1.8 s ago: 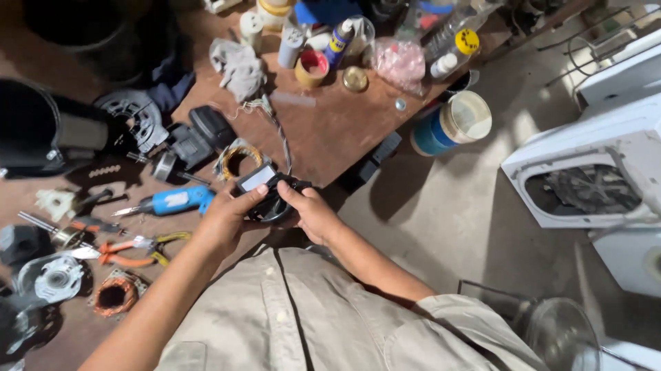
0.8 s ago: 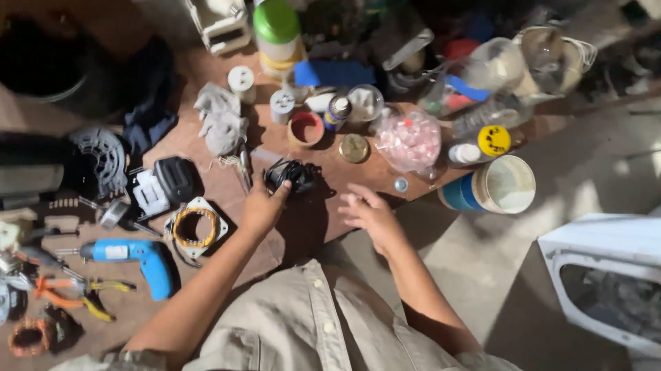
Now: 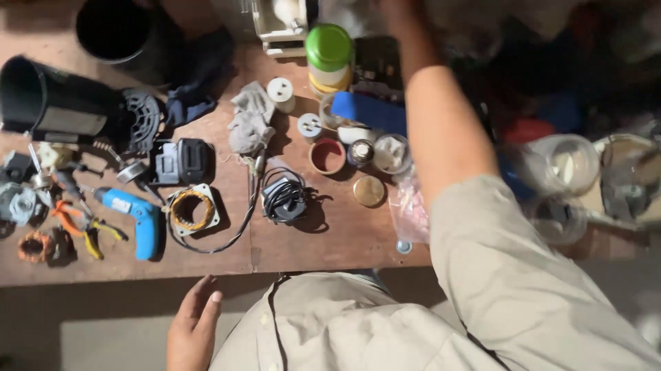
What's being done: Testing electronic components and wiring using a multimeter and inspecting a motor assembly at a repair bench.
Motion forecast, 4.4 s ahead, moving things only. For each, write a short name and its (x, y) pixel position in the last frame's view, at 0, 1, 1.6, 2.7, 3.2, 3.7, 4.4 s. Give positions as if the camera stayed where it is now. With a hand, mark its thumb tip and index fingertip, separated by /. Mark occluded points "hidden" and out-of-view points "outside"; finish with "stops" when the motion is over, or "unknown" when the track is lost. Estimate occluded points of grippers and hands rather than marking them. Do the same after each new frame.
white translucent plastic bag: hidden (225, 273) (205, 305) (299, 351) outside outside (588, 327)
left hand: (213, 294)/(209, 278) (152, 302)/(152, 269) (126, 326)/(126, 323) outside/(312, 338) outside outside (514, 294)/(494, 283)
right hand: (371, 9)/outside (271, 223)/(268, 211) (271, 257)/(266, 249) (290, 353)/(292, 328) outside outside (611, 317)/(586, 313)

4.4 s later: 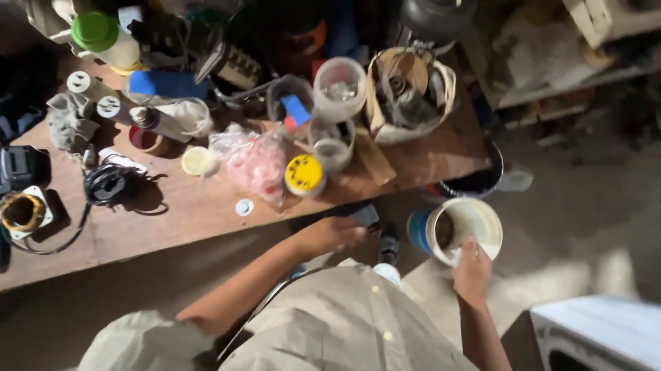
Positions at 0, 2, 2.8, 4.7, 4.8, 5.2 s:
crumpled clear plastic wrapping: hidden hidden (254, 2) outside outside outside
left hand: (356, 232)/(352, 229) (158, 355)/(166, 349) unknown
right hand: (473, 237)/(461, 242) (259, 242)/(266, 233) outside outside outside (72, 45)/(79, 26)

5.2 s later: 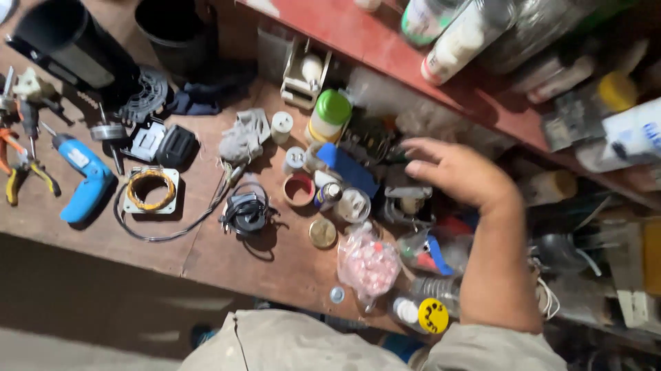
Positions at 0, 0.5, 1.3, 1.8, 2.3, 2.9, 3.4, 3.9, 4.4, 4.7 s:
right hand: (399, 177)/(391, 154) (305, 241)/(295, 215) (82, 297)/(92, 267) outside outside outside outside outside/(14, 7) outside outside

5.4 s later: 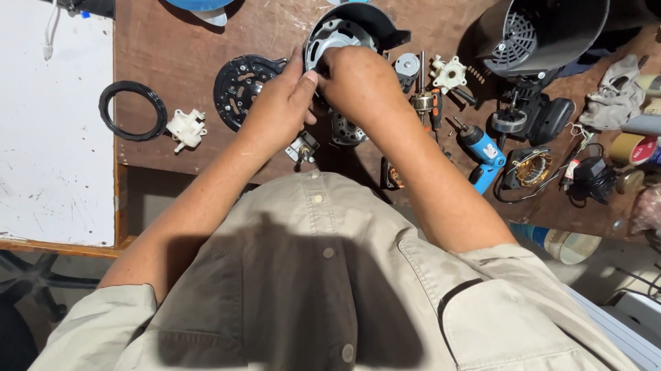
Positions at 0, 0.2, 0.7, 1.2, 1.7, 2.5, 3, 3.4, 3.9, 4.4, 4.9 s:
black cylindrical motor housing with notched rim: (353, 46) (353, 47) (351, 51) (350, 63) (358, 52) (360, 44) (360, 38) (348, 44) (346, 45) (283, 20) (262, 1)
tall black motor housing with vented base: (539, 33) (539, 33) (539, 33) (539, 33) (539, 33) (539, 33) (539, 33) (539, 33) (539, 33) (539, 33) (531, 44)
silver metal motor end plate: (333, 46) (330, 44) (336, 43) (336, 65) (340, 53) (342, 40) (341, 39) hidden hidden hidden hidden
left hand: (312, 76)/(302, 42) (310, 77)/(304, 41) (311, 76)/(302, 43) (312, 71)/(303, 40) (319, 72)/(295, 27) (324, 59)/(295, 15) (320, 61)/(291, 22) (308, 62)/(288, 22) (319, 77)/(289, 37) (266, 39)/(263, 16) (260, 53)/(226, 18)
right hand: (326, 80)/(335, 79) (326, 79)/(334, 82) (328, 82)/(327, 77) (374, 75)/(375, 72) (341, 93)/(359, 80) (353, 45)/(365, 15) (352, 48)/(368, 12) unknown

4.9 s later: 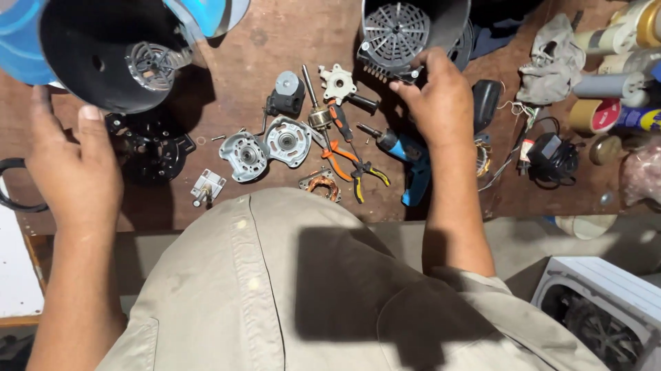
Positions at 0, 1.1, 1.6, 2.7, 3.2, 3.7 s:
black cylindrical motor housing with notched rim: (116, 52) (158, 49) (158, 49) outside hidden hidden
tall black motor housing with vented base: (413, 33) (295, 49) (84, 50) outside hidden hidden
left hand: (88, 113)/(40, 87) (142, 179)/(139, 149) (70, 139)/(71, 106) unknown
right hand: (395, 86)/(420, 67) (323, 116)/(347, 90) (164, 114)/(135, 53) outside unknown

